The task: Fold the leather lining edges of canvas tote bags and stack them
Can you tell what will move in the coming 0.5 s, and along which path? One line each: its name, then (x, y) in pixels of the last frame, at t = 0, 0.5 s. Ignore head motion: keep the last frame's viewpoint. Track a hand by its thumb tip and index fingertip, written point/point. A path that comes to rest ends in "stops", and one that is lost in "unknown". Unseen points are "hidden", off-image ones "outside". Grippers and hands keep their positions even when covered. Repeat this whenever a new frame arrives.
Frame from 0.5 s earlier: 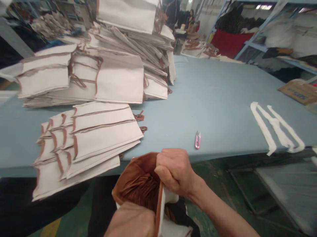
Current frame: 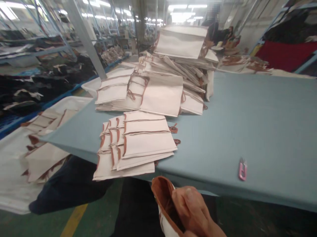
cream canvas tote bag with brown lining: (182, 208) (167, 207)

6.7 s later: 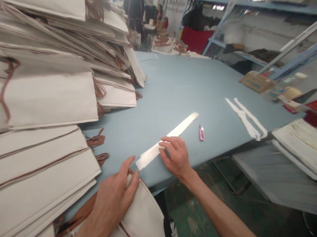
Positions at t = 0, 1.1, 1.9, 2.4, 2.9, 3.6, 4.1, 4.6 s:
cream canvas tote bag with brown lining: (133, 214) (130, 215) (125, 224) (140, 210) (144, 206) (142, 210) (150, 192) (157, 175)
bundle of long white strips: (168, 139) (172, 136) (172, 136) (172, 136) (172, 136) (174, 134) (167, 138) (169, 138)
single white strip: hidden hidden (167, 139) (173, 136) (174, 135) (177, 134) (185, 120) (171, 127)
left hand: (133, 170)/(134, 160) (130, 173)/(134, 169) (132, 174)/(136, 168) (155, 158)/(155, 167) (153, 155)/(155, 162) (149, 159)/(151, 157) (152, 159)/(155, 151) (155, 155)/(157, 151)
right hand: (161, 148)/(158, 146) (149, 161)/(149, 163) (149, 160)/(149, 167) (157, 158)/(158, 166) (151, 160)/(154, 162) (162, 149)/(160, 155) (192, 112)/(193, 111) unknown

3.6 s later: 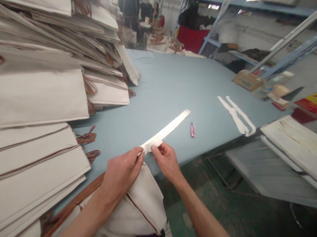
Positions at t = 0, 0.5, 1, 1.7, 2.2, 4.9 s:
cream canvas tote bag with brown lining: (131, 204) (141, 187) (147, 170) (117, 213) outside outside
bundle of long white strips: (166, 131) (161, 135) (163, 132) (159, 138) stops
single white strip: (167, 130) (177, 117) (162, 124) (109, 147) (67, 176) hidden
left hand: (140, 155)/(142, 153) (144, 155)/(148, 148) (145, 152)/(149, 148) (102, 173)/(111, 174) (50, 204)/(67, 210) outside
right hand: (152, 145)/(151, 151) (183, 109)/(185, 109) unknown

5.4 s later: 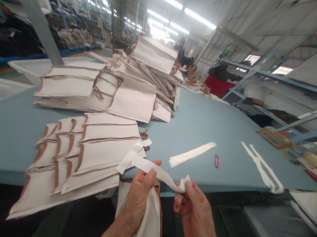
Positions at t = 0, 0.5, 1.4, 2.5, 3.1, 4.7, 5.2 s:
cream canvas tote bag with brown lining: (141, 211) (148, 205) (145, 215) (164, 203) (152, 206) (139, 207) (145, 204)
single white strip: (161, 174) (166, 179) (165, 194) (169, 208) (156, 191) (146, 184) (152, 186)
left hand: (152, 170)/(157, 165) (164, 172)/(166, 174) (140, 165)/(139, 185) (155, 187)/(151, 200) (146, 174)/(140, 194) unknown
right hand: (186, 180)/(177, 184) (181, 190)/(177, 194) (170, 180)/(164, 195) (160, 198)/(158, 210) (150, 189)/(151, 201) (141, 181)/(147, 186) (145, 179)/(152, 179)

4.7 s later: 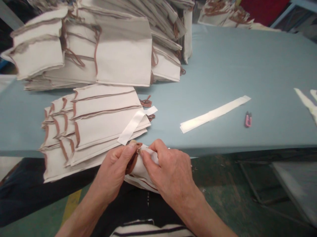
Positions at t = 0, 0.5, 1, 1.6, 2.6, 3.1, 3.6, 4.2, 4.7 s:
cream canvas tote bag with brown lining: (144, 174) (146, 175) (150, 182) (155, 185) (129, 213) (134, 208) (152, 210) (159, 206) (156, 207)
single white strip: (150, 154) (155, 156) (153, 151) (153, 170) (113, 212) (121, 215) (134, 206) (138, 201) (143, 200)
right hand: (143, 151)/(152, 156) (147, 150)/(156, 149) (142, 147)/(144, 153) (138, 153)/(142, 155) (123, 173)/(115, 180) (123, 179)/(125, 185) (142, 169)/(150, 182) (156, 167)/(156, 174) (153, 178)/(154, 181)

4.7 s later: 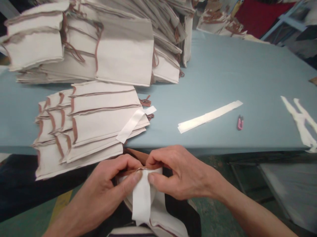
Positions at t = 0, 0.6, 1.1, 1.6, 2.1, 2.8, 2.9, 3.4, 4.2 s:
cream canvas tote bag with brown lining: (155, 203) (146, 201) (147, 203) (150, 209) (152, 212) (153, 215) (153, 214) (148, 208) (156, 210)
single white strip: (142, 196) (142, 195) (145, 197) (141, 200) (145, 201) (145, 204) (145, 203) (145, 201) (147, 208)
left hand: (142, 171)/(141, 180) (131, 171)/(135, 175) (131, 172)/(141, 173) (131, 170)/(137, 175) (134, 171)/(137, 174) (132, 176)/(132, 184) (134, 175)/(135, 182) (144, 165)/(133, 185) (140, 179)/(138, 194)
right hand: (152, 175)/(152, 178) (146, 176)/(150, 179) (145, 176)/(146, 181) (145, 177)/(152, 182) (149, 179)/(154, 182) (148, 181)/(156, 185) (149, 181)/(156, 185) (150, 179)/(153, 182) (152, 182)/(160, 186)

